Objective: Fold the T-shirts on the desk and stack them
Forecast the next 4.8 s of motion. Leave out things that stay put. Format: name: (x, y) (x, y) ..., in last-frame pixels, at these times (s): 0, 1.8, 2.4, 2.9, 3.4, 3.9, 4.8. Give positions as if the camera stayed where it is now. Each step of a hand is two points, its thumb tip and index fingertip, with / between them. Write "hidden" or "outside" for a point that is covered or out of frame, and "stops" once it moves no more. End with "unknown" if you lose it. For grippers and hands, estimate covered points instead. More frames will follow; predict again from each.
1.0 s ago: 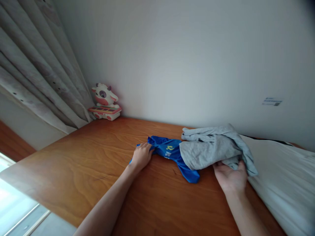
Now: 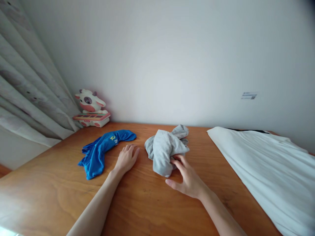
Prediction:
grey T-shirt: (166, 148) (176, 152) (166, 146) (179, 147) (176, 145) (163, 152) (170, 157)
left hand: (136, 150)/(136, 146) (151, 158)/(152, 153) (149, 156)/(149, 141) (160, 160)/(160, 156) (148, 148)/(149, 149) (144, 148)/(144, 150) (157, 162)/(151, 148)
right hand: (169, 177)/(170, 163) (198, 152)/(198, 149) (179, 158)/(181, 160) (204, 146)/(197, 153) (196, 150)/(196, 144) (175, 163)/(178, 157) (180, 158)/(194, 146)

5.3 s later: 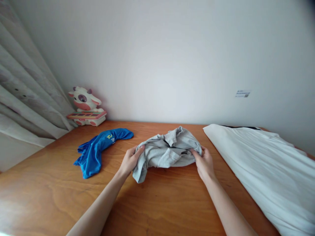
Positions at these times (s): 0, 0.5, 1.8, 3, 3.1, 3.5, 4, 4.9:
grey T-shirt: (167, 151) (168, 151) (171, 145) (170, 153) (167, 154) (165, 158) (163, 156) (152, 157)
left hand: (146, 147)/(146, 153) (142, 144)/(139, 143) (152, 166)/(149, 160) (150, 155)/(134, 137) (154, 158)/(139, 138) (153, 157)/(143, 143) (154, 167)/(157, 152) (133, 153)/(133, 142)

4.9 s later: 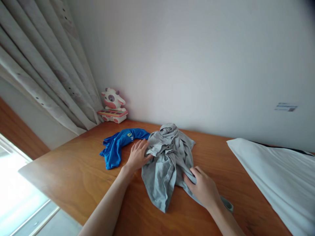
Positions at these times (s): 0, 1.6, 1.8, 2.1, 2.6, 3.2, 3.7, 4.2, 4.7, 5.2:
grey T-shirt: (168, 162) (173, 171) (173, 172) (173, 174) (175, 177) (175, 185) (176, 188) (178, 191) (179, 194) (179, 195)
left hand: (150, 154)/(150, 143) (144, 140)/(145, 140) (134, 140)/(131, 138) (151, 147)/(150, 137) (158, 152)/(155, 146) (155, 153)/(156, 150) (153, 151)/(152, 145) (160, 153)/(156, 157) (157, 157)/(162, 147) (156, 157)/(161, 149)
right hand: (186, 173)/(189, 178) (194, 169)/(198, 167) (201, 167)/(206, 175) (208, 166)/(213, 163) (226, 170)/(224, 174) (218, 173)/(213, 164) (212, 168)/(213, 160) (212, 171)/(208, 162) (210, 168)/(213, 181) (204, 171)/(207, 163)

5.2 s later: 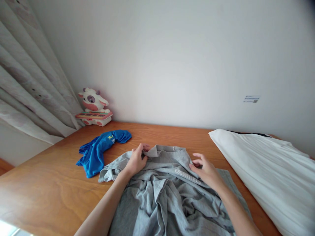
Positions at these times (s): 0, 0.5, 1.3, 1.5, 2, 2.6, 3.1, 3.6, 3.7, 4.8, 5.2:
grey T-shirt: (168, 190) (169, 194) (168, 194) (168, 195) (169, 192) (170, 197) (170, 196) (174, 186) (174, 195) (170, 172) (167, 170)
left hand: (144, 157)/(148, 148) (153, 160)/(152, 157) (143, 145)/(143, 149) (153, 163)/(148, 156) (144, 144)/(140, 154) (151, 152)/(148, 155) (150, 156)/(153, 153) (144, 126)/(148, 129) (150, 146)/(147, 151) (153, 167)/(152, 157) (148, 160)/(148, 156)
right hand: (190, 163)/(192, 156) (196, 153)/(191, 158) (214, 148)/(211, 152) (191, 161)/(193, 151) (201, 154)/(201, 158) (185, 164)/(188, 165) (203, 154)/(203, 152) (208, 134)/(204, 132) (208, 151)/(210, 153) (202, 167)/(201, 158) (217, 161)/(220, 163)

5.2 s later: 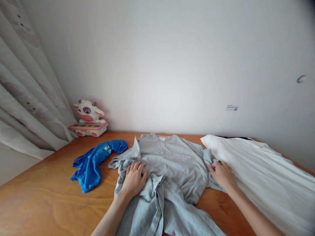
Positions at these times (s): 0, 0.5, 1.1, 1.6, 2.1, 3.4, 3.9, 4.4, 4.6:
grey T-shirt: (165, 178) (167, 179) (169, 185) (178, 189) (176, 187) (179, 189) (172, 187) (172, 187) (172, 190)
left hand: (146, 169)/(146, 165) (157, 178)/(159, 171) (165, 208)/(158, 194) (124, 214)/(140, 207) (130, 181)/(138, 177) (172, 176)/(175, 171) (211, 231)/(225, 229) (220, 226)/(221, 202) (216, 208)/(217, 199)
right hand: (210, 165)/(213, 167) (218, 145)/(219, 145) (207, 221)/(202, 201) (251, 225)/(242, 216) (241, 195)/(236, 191) (228, 179)/(228, 177) (227, 168)/(234, 172) (225, 158)/(229, 159) (210, 181)/(203, 165)

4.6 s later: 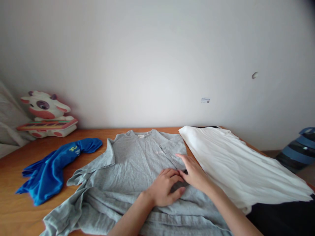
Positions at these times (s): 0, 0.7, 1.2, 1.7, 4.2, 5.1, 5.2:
grey T-shirt: (144, 184) (146, 183) (144, 180) (145, 177) (145, 173) (144, 180) (144, 179)
left hand: (184, 193)/(186, 184) (168, 145)/(163, 141) (162, 143)/(158, 139) (174, 135)/(172, 135) (174, 134)/(169, 137) (156, 147)/(156, 145) (161, 144)/(161, 141)
right hand: (181, 169)/(176, 155) (187, 165)/(187, 164) (186, 168)/(185, 168) (188, 170)/(187, 169) (183, 170)/(185, 175) (187, 164)/(187, 169) (188, 164)/(186, 166)

